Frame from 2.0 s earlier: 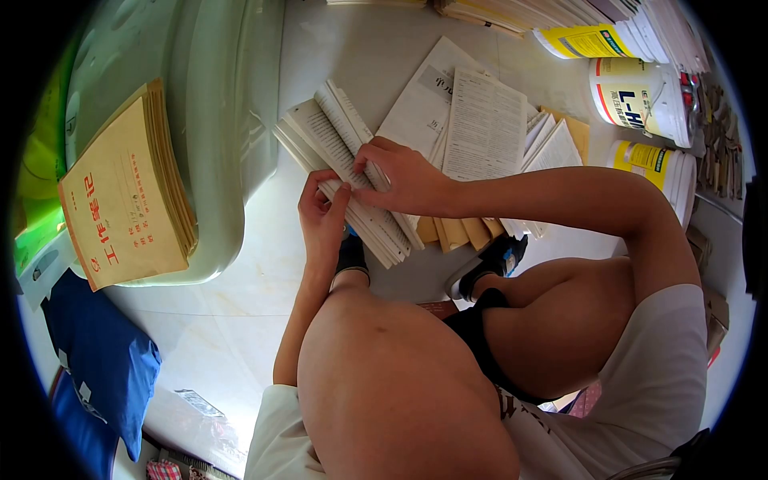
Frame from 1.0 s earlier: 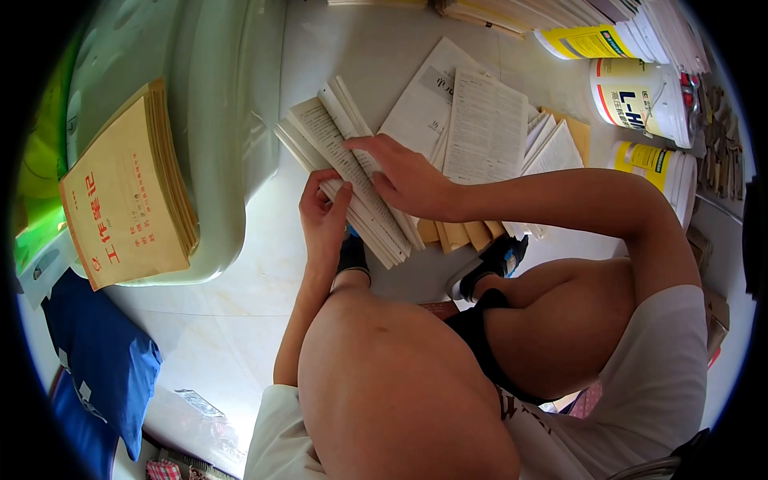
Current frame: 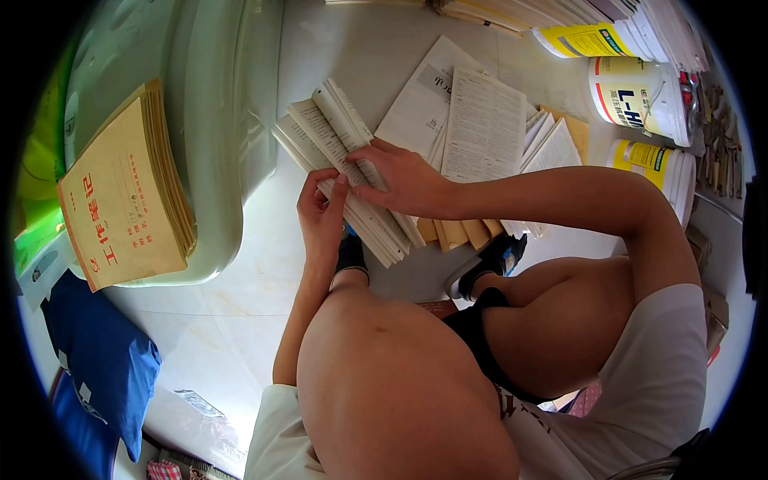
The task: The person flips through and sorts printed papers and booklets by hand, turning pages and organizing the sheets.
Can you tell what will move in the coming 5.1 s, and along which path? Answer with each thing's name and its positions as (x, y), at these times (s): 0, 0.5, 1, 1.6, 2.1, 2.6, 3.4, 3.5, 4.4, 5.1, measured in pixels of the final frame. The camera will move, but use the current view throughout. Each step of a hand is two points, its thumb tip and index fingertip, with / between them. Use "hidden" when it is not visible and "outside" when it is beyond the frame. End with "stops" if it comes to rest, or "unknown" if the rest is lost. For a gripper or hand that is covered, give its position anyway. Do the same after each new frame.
left hand: (342, 177)/(340, 175) (341, 178)/(341, 176) (345, 178)/(341, 175) (346, 179)/(341, 175) (347, 177)/(341, 175) (347, 178)/(340, 176) (342, 180)/(337, 159) (339, 180)/(316, 151) (340, 183)/(291, 157) (342, 184)/(310, 157)
right hand: (358, 192)/(355, 160) (363, 187)/(356, 158) (370, 186)/(350, 151) (360, 189)/(350, 154) (376, 179)/(349, 152) (359, 193)/(353, 163) (380, 181)/(351, 147) (384, 183)/(353, 154) (365, 184)/(357, 152) (375, 175)/(352, 148)

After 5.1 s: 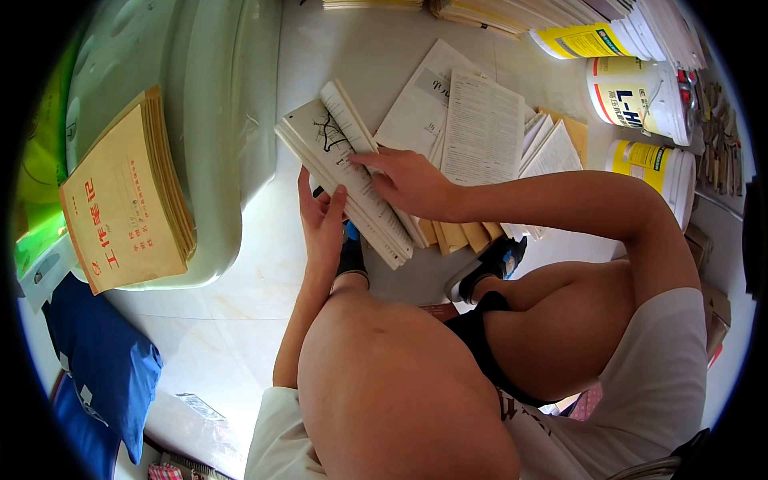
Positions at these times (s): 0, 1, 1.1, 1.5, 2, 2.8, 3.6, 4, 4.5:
left hand: (341, 188)/(309, 162) (342, 187)/(315, 163) (341, 188)/(316, 163) (343, 188)/(312, 163) (344, 189)/(315, 163) (342, 188)/(314, 163) (339, 187)/(293, 154) (341, 190)/(310, 150) (341, 192)/(310, 153)
right hand: (374, 179)/(350, 153) (378, 182)/(349, 133) (382, 183)/(348, 144) (359, 200)/(356, 153) (359, 199)/(356, 154) (357, 192)/(356, 154) (373, 182)/(352, 153) (359, 189)/(355, 153) (366, 182)/(353, 149)

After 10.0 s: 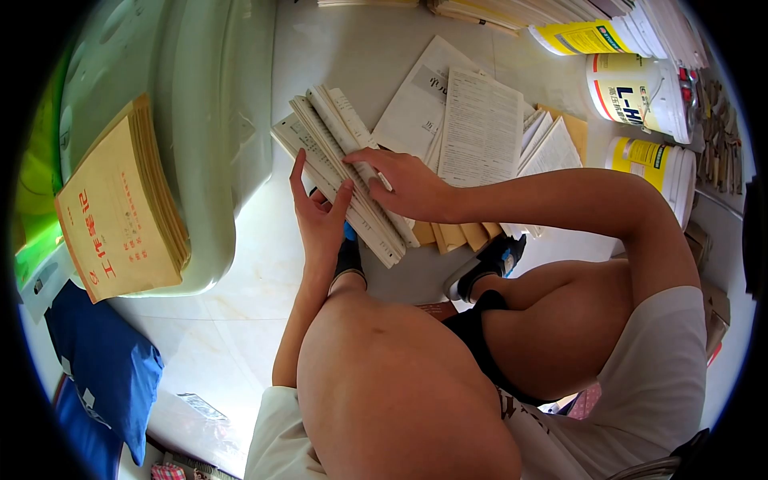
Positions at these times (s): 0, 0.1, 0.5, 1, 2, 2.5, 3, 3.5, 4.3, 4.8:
bundle of printed exam sheets: (356, 167) (357, 166) (358, 165) (356, 167) (357, 168) (355, 167) (355, 166) (355, 167) (359, 169) (380, 159)
left hand: (349, 184)/(304, 154) (349, 183)/(304, 153) (349, 183)/(306, 151) (348, 184)/(305, 154) (351, 187)/(305, 155) (352, 188)/(303, 155) (351, 188)/(301, 155) (350, 188)/(302, 156) (344, 190)/(299, 155) (341, 186)/(338, 159)
right hand: (375, 182)/(348, 157) (370, 183)/(351, 160) (363, 186)/(355, 158) (372, 182)/(350, 160) (377, 188)/(343, 147) (360, 196)/(347, 152) (362, 193)/(346, 151) (374, 187)/(345, 159) (373, 188)/(352, 135) (390, 162)/(375, 139)

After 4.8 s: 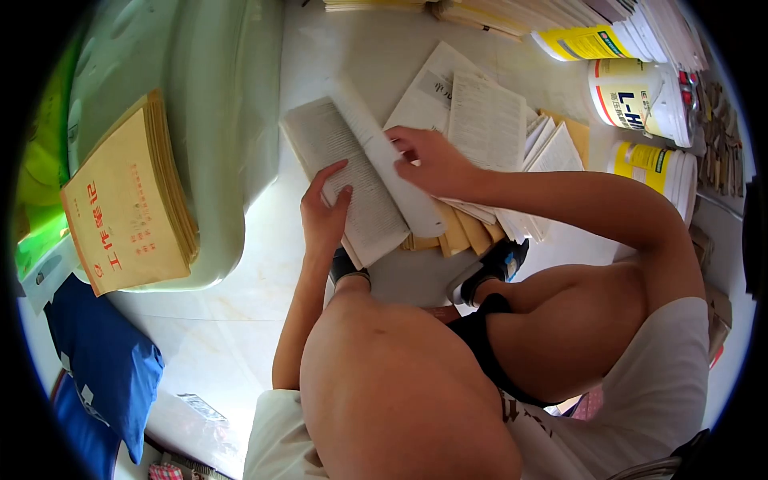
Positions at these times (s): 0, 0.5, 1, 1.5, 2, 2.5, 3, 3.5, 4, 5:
bundle of printed exam sheets: (386, 162) (542, 105) (456, 163) (405, 127) (423, 132) (418, 136) (440, 85) (418, 95) (403, 128) (445, 12)
stack of folded printed papers: (343, 182) (378, 140) (433, 166) stops
left hand: (347, 188)/(344, 162) (352, 155)/(347, 131) (439, 149)/(431, 139) (407, 146)/(405, 132) (380, 146)/(353, 119) (382, 144)/(360, 121) (421, 132)/(386, 85) (391, 126)/(382, 108) (394, 162)/(365, 133) (398, 79)/(361, 13)
right hand: (396, 164)/(382, 143) (581, 112)/(575, 78) (463, 178)/(450, 147) (501, 109)/(506, 70) (463, 144)/(456, 118) (460, 155)/(453, 132) (464, 135)/(463, 112) (482, 128)/(501, 88) (446, 157)/(443, 140) (518, 99)/(505, 84)

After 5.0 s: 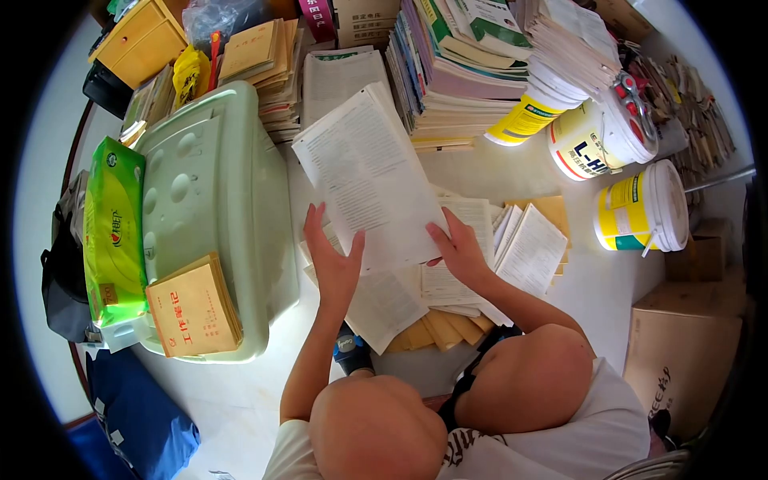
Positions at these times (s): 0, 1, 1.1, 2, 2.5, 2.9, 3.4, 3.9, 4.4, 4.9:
bundle of printed exam sheets: (366, 180) (343, 191) (352, 202) (400, 249) (323, 137) (322, 37) (358, 100) (353, 102) (357, 108) (382, 225)
stack of white printed sheets: (342, 78) (342, 78) (342, 78) (342, 78) (342, 78) (342, 78) (342, 78) (342, 78) (350, 115) (380, 227)
left hand: (351, 233)/(313, 202) (379, 227)/(358, 191) (360, 212)/(353, 200) (371, 284)/(354, 264) (334, 236)/(316, 208) (297, 108)/(293, 94) (327, 138)/(309, 134) (315, 211)/(307, 209) (331, 143)/(320, 140) (367, 282)/(359, 261)
right hand: (428, 225)/(425, 213) (420, 262)/(395, 229) (405, 273)/(381, 242) (444, 261)/(445, 244) (418, 176)/(417, 161) (409, 55)/(410, 48) (395, 137)/(393, 150) (408, 169)/(408, 182) (416, 131)/(404, 147) (403, 222)/(398, 206)

